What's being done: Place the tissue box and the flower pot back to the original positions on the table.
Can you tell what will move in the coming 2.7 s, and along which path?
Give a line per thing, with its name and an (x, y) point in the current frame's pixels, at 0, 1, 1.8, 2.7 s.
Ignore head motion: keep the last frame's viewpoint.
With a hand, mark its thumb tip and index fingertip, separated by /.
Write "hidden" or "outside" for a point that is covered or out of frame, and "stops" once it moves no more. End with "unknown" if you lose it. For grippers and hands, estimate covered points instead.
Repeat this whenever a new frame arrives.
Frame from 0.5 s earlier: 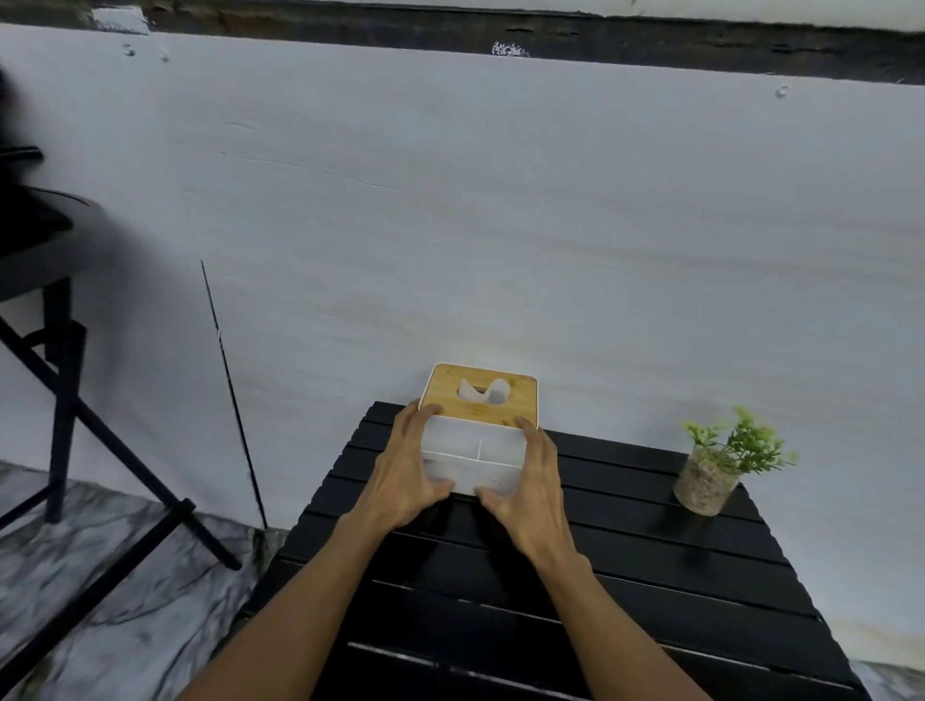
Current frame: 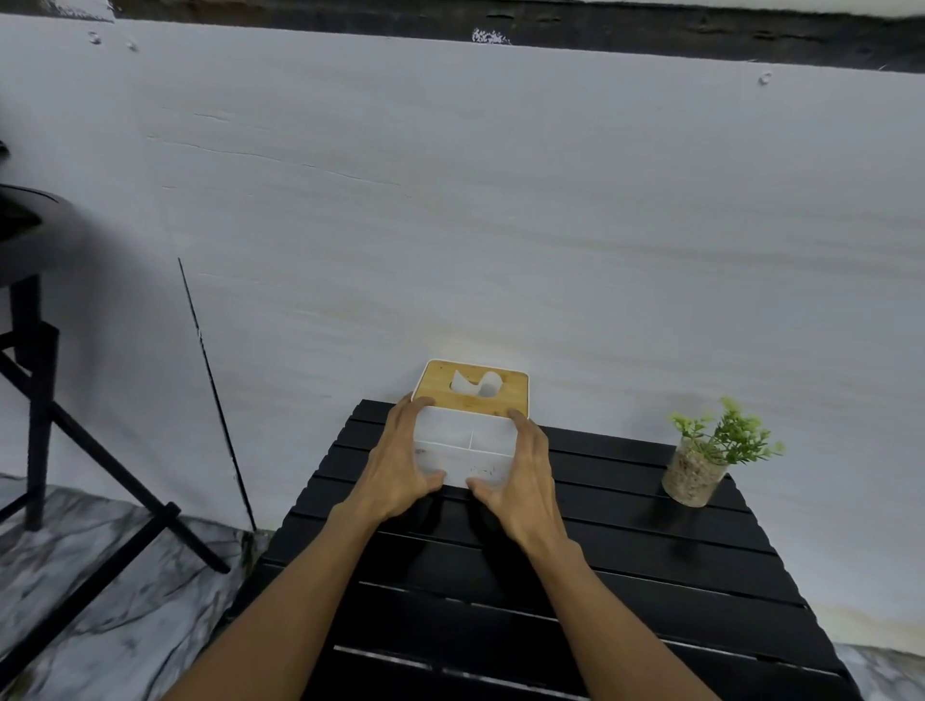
small flower pot with green plant: (698, 467) (698, 467) (707, 464) (617, 458)
left hand: (445, 479)/(429, 403) (446, 486)/(415, 434) (526, 550)/(516, 525) (525, 549)/(514, 525)
right hand: (471, 485)/(511, 416) (497, 483)/(552, 426) (671, 491)/(727, 487) (591, 470)/(627, 457)

